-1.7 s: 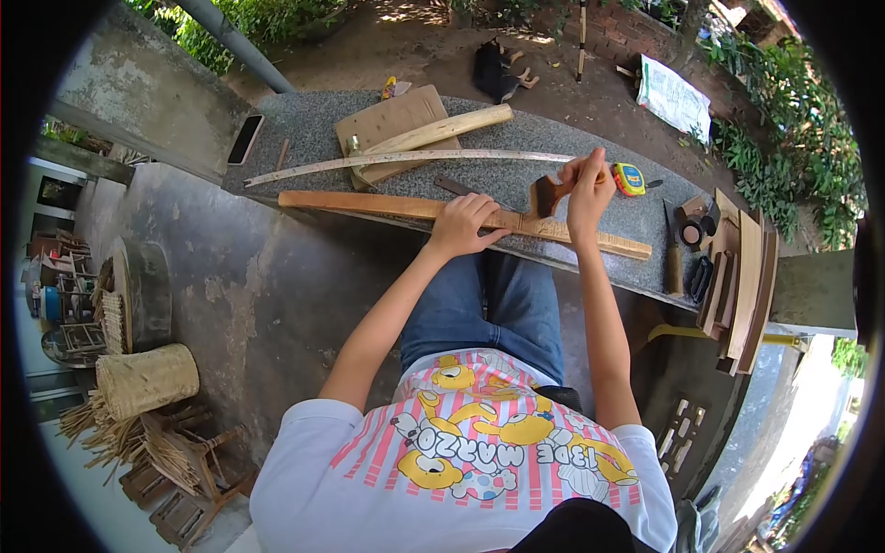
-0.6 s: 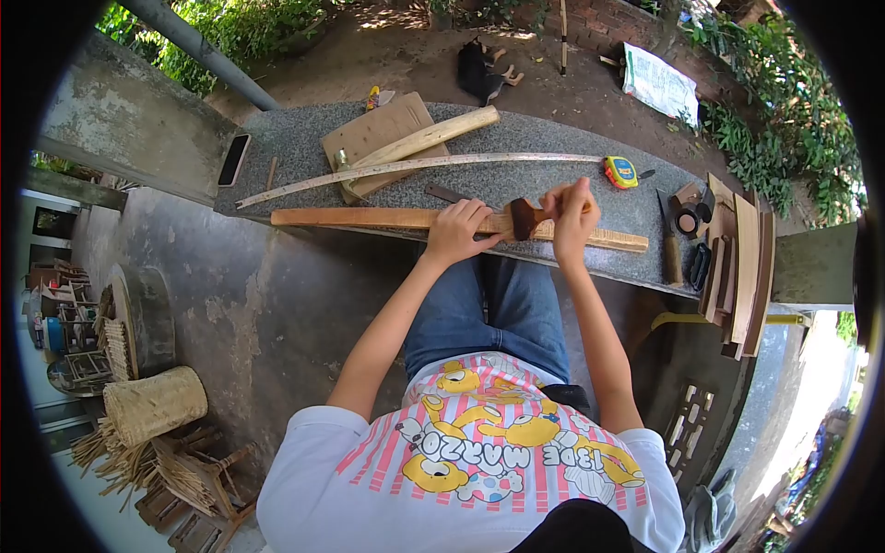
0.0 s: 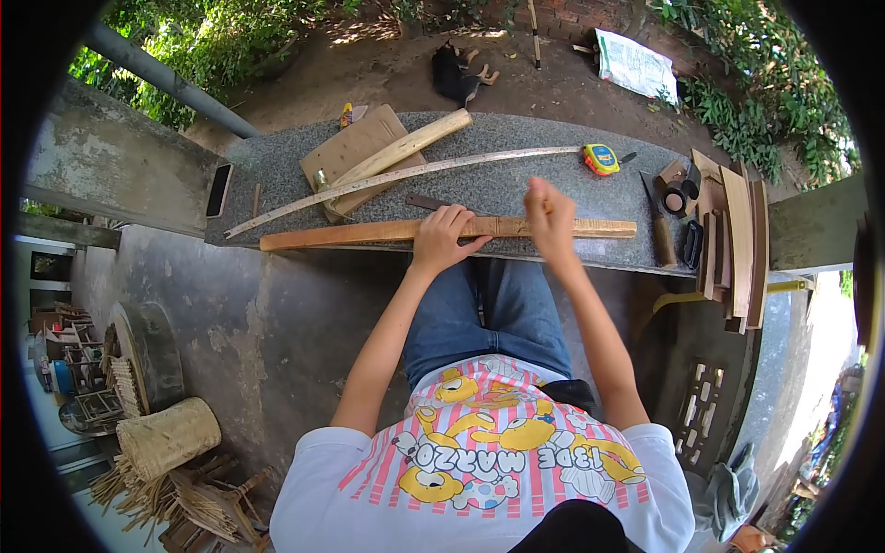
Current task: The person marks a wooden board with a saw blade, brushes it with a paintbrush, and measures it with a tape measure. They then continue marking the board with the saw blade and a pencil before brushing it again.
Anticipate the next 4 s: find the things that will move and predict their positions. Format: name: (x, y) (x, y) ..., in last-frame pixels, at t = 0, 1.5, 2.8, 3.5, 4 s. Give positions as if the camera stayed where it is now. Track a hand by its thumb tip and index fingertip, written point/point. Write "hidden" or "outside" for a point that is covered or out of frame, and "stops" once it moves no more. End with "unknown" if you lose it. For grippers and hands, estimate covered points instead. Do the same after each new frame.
orange-handled paintbrush: (545, 210) (638, 215) (569, 193) (557, 185) (557, 185)
dark saw blade: (431, 203) (431, 203) (431, 203) (475, 215) (477, 216)
left hand: (486, 237)/(470, 218) (487, 248)/(462, 197) (484, 243)/(470, 220) stops
right hand: (537, 180)/(535, 207) (650, 188)/(626, 207) (509, 171)/(523, 172) (488, 219)/(493, 209) (487, 220)/(493, 205)

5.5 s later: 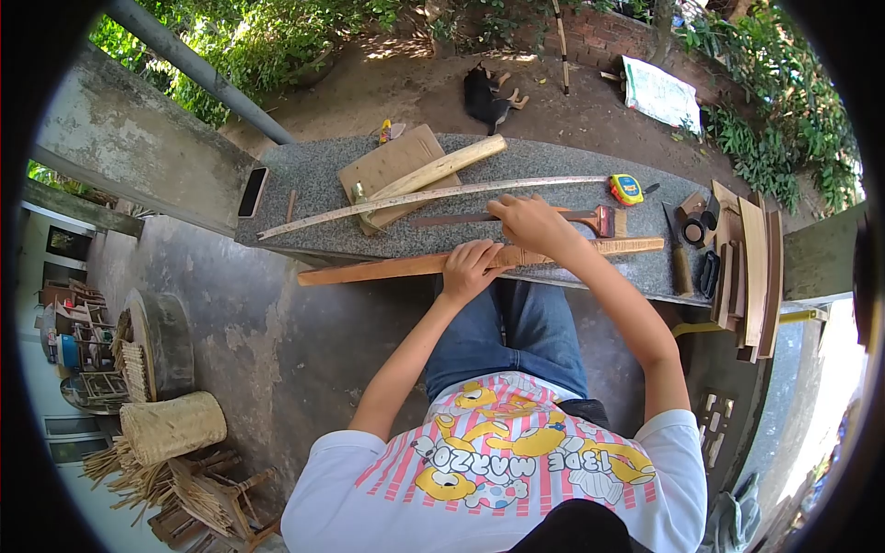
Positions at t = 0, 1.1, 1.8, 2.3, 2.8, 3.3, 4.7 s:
dark saw blade: (484, 217) (574, 285) (559, 283) (554, 268) (551, 261) (555, 267) (562, 286)
left hand: (508, 264)/(499, 245) (536, 267)/(522, 246) (534, 258)/(521, 241) stops
right hand: (509, 227)/(500, 215) (576, 303)/(578, 299) (559, 299)/(563, 293) (556, 291)/(558, 280) (556, 286)/(556, 276) (558, 293)/(559, 280) (563, 303)/(566, 297)

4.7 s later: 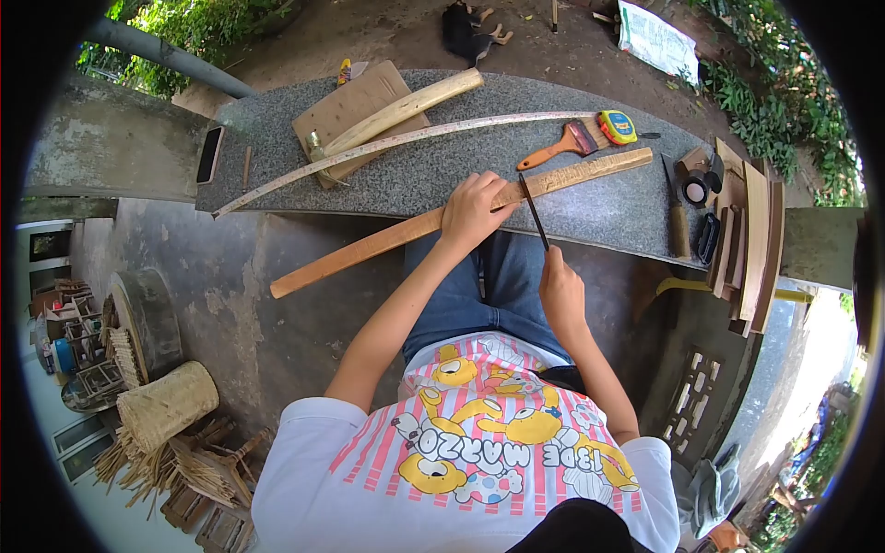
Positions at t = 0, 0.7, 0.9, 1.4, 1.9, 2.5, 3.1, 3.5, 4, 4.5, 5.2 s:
dark saw blade: (546, 245) (549, 230) (545, 225) (535, 206) (532, 199) (540, 214) (554, 255) stops
right hand: (547, 261)/(550, 255) (550, 241)/(553, 241) (546, 240)/(549, 239) (536, 225)/(541, 225) (536, 220)/(538, 215) (538, 227)/(543, 228) (552, 265)/(553, 260) stops

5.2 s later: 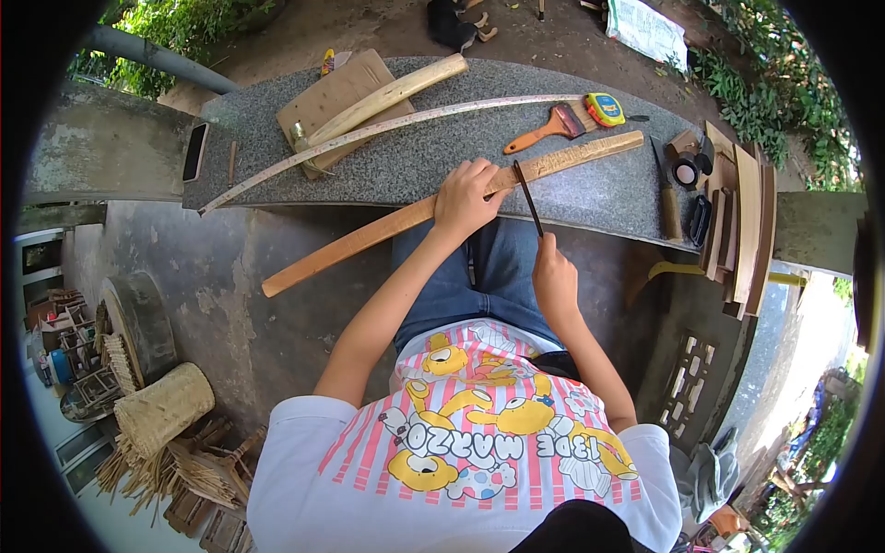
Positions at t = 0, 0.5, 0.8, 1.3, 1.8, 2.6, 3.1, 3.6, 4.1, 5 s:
dark saw blade: (541, 234) (546, 239) (538, 219) (536, 215) (532, 204) (542, 234) (535, 216) (529, 204) (525, 197) (548, 231)
right hand: (540, 245)/(544, 245) (545, 248)/(549, 250) (539, 230)/(543, 233) (534, 223)/(540, 226) (536, 220)/(538, 217) (538, 241)/(544, 242) (537, 232)/(540, 230) (532, 224)/(534, 222) (529, 220)/(531, 216) (547, 231)/(548, 241)

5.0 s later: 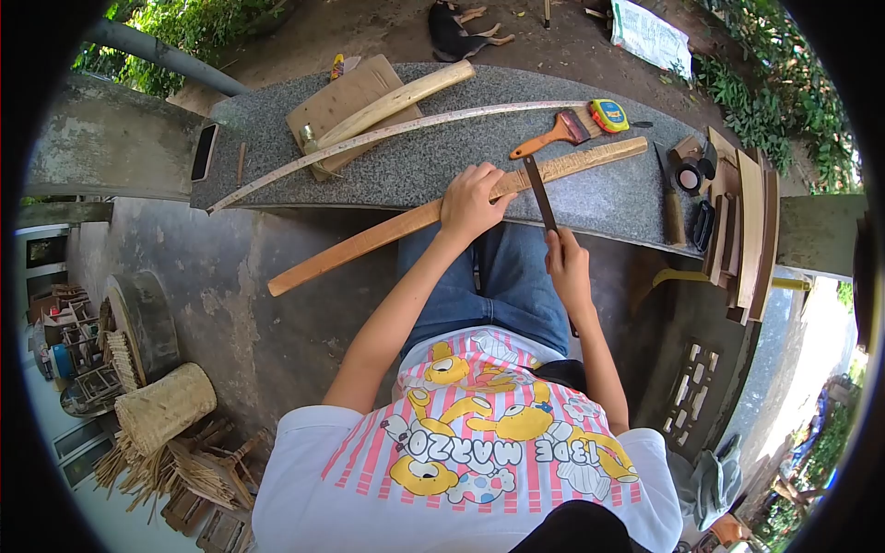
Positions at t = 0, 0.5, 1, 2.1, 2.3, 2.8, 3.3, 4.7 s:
dark saw blade: (553, 235) (547, 233) (547, 235) (548, 225) (542, 207) (545, 211) (548, 212) (537, 203)
right hand: (551, 235)/(553, 245) (543, 225)/(542, 241) (542, 226)/(540, 243) (542, 219)/(545, 232) (538, 205)/(540, 218) (540, 206)/(543, 222) (541, 205)/(544, 222) (534, 197)/(535, 213)

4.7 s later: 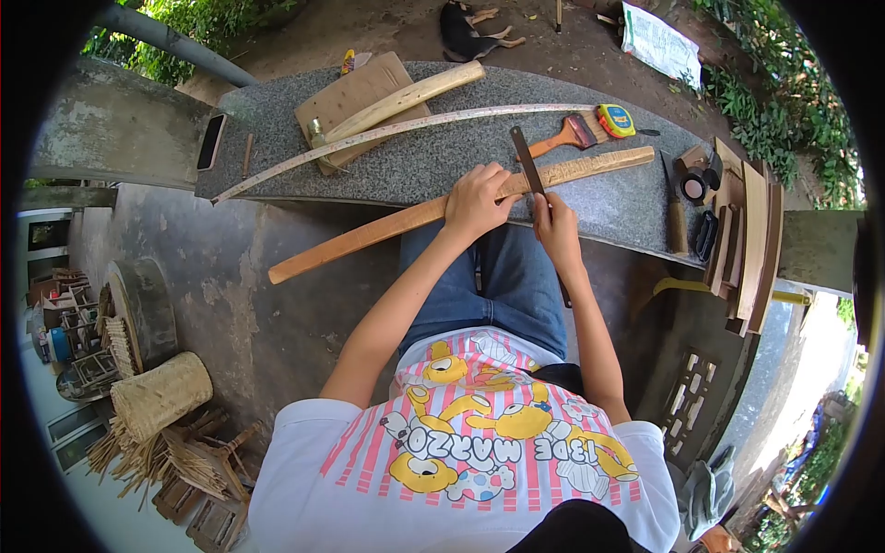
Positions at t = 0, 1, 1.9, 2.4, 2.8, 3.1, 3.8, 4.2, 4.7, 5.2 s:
dark saw blade: (542, 206) (543, 207) (541, 208) (567, 247) (535, 232) stops
right hand: (539, 200)/(539, 216) (537, 200)/(538, 212) (537, 200)/(538, 215) (558, 240)/(561, 221) (524, 237)/(533, 214) (529, 239)/(537, 218) (529, 227)/(536, 210) (534, 237)/(539, 220) stops

